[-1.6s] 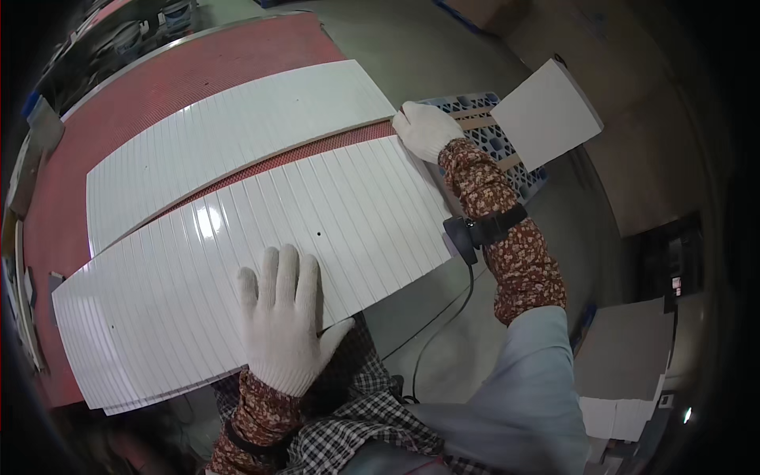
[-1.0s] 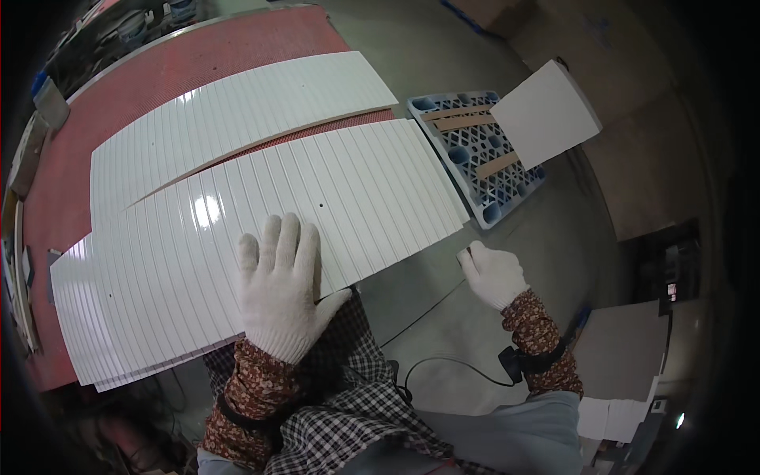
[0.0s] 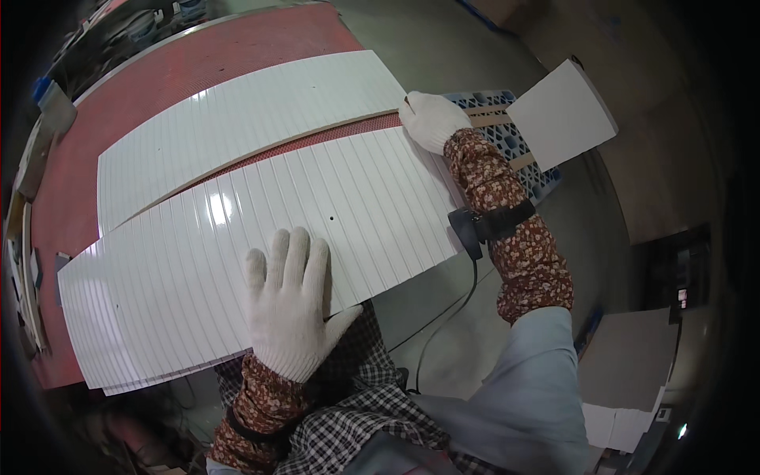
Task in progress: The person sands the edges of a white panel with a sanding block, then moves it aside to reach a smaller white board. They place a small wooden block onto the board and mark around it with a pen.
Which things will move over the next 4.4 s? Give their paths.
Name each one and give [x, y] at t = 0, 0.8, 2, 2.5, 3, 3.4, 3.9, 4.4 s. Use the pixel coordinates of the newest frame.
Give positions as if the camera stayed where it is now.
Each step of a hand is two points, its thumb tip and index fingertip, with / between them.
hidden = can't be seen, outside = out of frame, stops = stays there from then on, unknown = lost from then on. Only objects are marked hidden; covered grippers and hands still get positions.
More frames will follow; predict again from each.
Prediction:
small reddish sanding block: [407, 103] [480, 251] [432, 165] [465, 258] [463, 256] [415, 148] [411, 144] [464, 259]
right hand: [404, 103]/[416, 112] [474, 251]/[479, 252] [426, 168]/[440, 175] [456, 260]/[464, 259] [453, 255]/[459, 251] [410, 151]/[422, 157] [405, 145]/[420, 151] [453, 263]/[465, 268]

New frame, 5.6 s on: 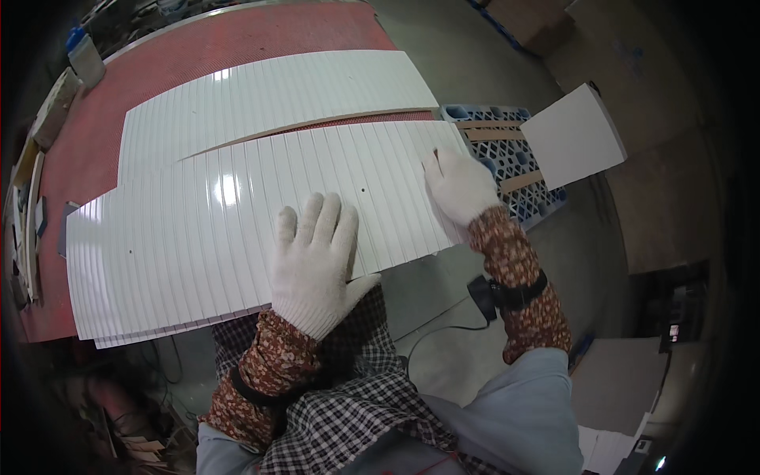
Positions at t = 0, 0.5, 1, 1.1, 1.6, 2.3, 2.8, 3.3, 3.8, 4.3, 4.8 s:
small reddish sanding block: [435, 156] [465, 253] [435, 174] [420, 137] [421, 138] [451, 256] [405, 116] [418, 151] [447, 264] [447, 261] [444, 243]
right hand: [431, 158]/[442, 165] [456, 253]/[465, 263] [428, 176]/[437, 181] [415, 138]/[426, 145] [416, 138]/[428, 148] [441, 254]/[451, 260] [399, 118]/[413, 127] [410, 153]/[424, 164] [438, 262]/[449, 274] [433, 260]/[442, 263] [429, 246]/[440, 245]

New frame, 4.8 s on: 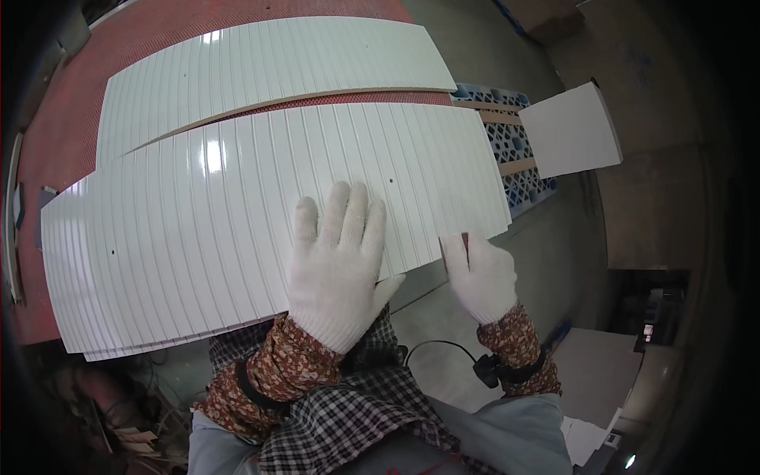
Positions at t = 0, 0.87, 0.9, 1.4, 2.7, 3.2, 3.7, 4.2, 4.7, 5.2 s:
small reddish sanding block: [461, 240] [433, 142] [439, 158] [454, 261] [445, 213] [442, 259] [401, 109] [410, 138] [441, 267] [425, 205]
left hand: [392, 278]/[374, 203] [391, 268]/[375, 198] [390, 268]/[373, 198] [391, 263]/[371, 195] [394, 264]/[375, 196] [393, 262]/[369, 195] [393, 270]/[369, 200] [390, 265]/[367, 194] [384, 262]/[358, 192] [358, 280]/[331, 208]
right hand: [447, 243]/[455, 241] [426, 143]/[436, 153] [429, 162]/[438, 171] [443, 260]/[451, 265] [433, 215]/[442, 218] [430, 258]/[439, 255] [394, 109]/[405, 121] [401, 141]/[413, 150] [428, 266]/[437, 270] [409, 210]/[420, 209]

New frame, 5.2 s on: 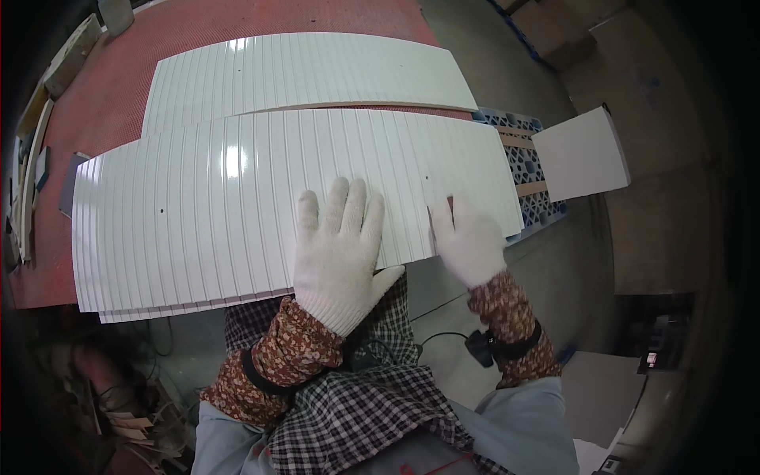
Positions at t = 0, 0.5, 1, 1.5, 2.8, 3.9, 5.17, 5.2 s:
small reddish sanding block: [449, 204] [418, 90] [446, 269] [448, 255] [443, 271] [400, 108] [397, 106] [394, 96]
left hand: [389, 266]/[372, 196] [395, 265]/[377, 196] [392, 260]/[371, 192] [393, 263]/[373, 192] [396, 259]/[371, 190] [394, 262]/[368, 190] [373, 271]/[344, 202] [374, 271]/[346, 202]
right hand: [436, 206]/[443, 209] [412, 90]/[421, 99] [441, 264]/[450, 268] [436, 250]/[444, 250] [431, 270]/[440, 272] [393, 109]/[405, 116] [389, 112]/[401, 121] [387, 98]/[399, 106]

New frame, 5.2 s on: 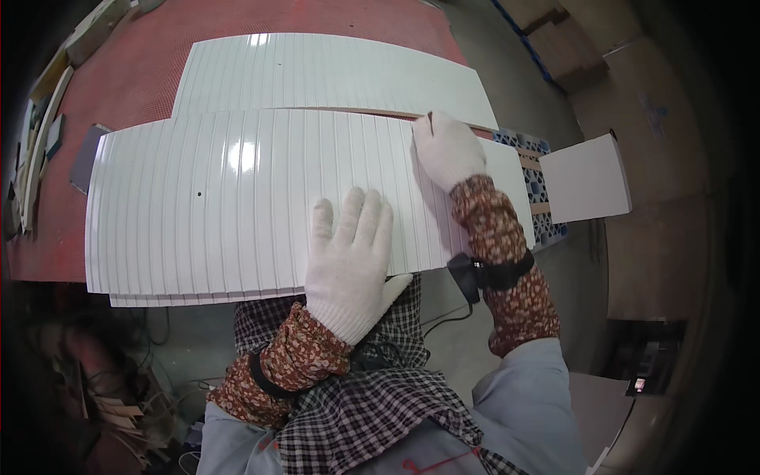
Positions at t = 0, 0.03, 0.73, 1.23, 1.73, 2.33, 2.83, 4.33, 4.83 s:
small reddish sanding block: [429, 119] [426, 110] [449, 255] [440, 267] [414, 98] [443, 229] [444, 273] [469, 246] [454, 155]
long white grooved panel: [330, 188] [330, 188] [330, 188] [330, 188] [330, 188] [330, 188] [339, 183] [434, 185] [417, 185]
left hand: [399, 274]/[379, 205] [400, 274]/[381, 205] [398, 266]/[377, 198] [400, 266]/[376, 198] [404, 273]/[382, 204] [404, 266]/[382, 197] [203, 245]/[158, 210] [371, 244]/[353, 185] [398, 270]/[381, 201]
right hand: [422, 125]/[430, 134] [421, 111]/[428, 119] [433, 252]/[443, 261] [429, 261]/[438, 259] [407, 98]/[416, 107] [429, 229]/[439, 237] [440, 268]/[446, 280] [468, 247]/[471, 255] [455, 159]/[459, 168]

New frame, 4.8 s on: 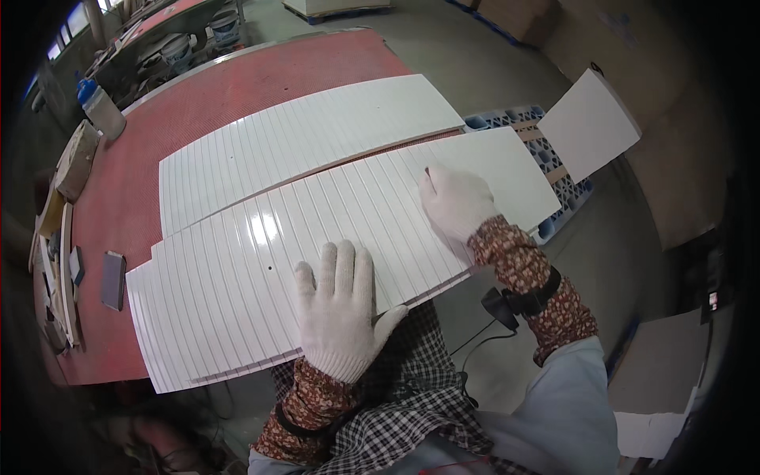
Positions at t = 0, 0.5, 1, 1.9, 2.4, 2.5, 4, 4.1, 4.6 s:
small reddish sanding block: [426, 173] [415, 137] [490, 279] [400, 125] [463, 228] [480, 262] [441, 203] [463, 241] [466, 274]
left hand: [400, 308]/[357, 251] [403, 305]/[364, 247] [404, 300]/[363, 243] [407, 306]/[366, 246] [405, 299]/[362, 242] stops
right hand: [426, 178]/[437, 183] [412, 140]/[423, 144] [481, 277]/[492, 285] [395, 126]/[409, 131] [454, 234]/[466, 236] [468, 268]/[479, 270] [432, 211]/[446, 212] [453, 245]/[465, 248] [450, 277]/[463, 277]

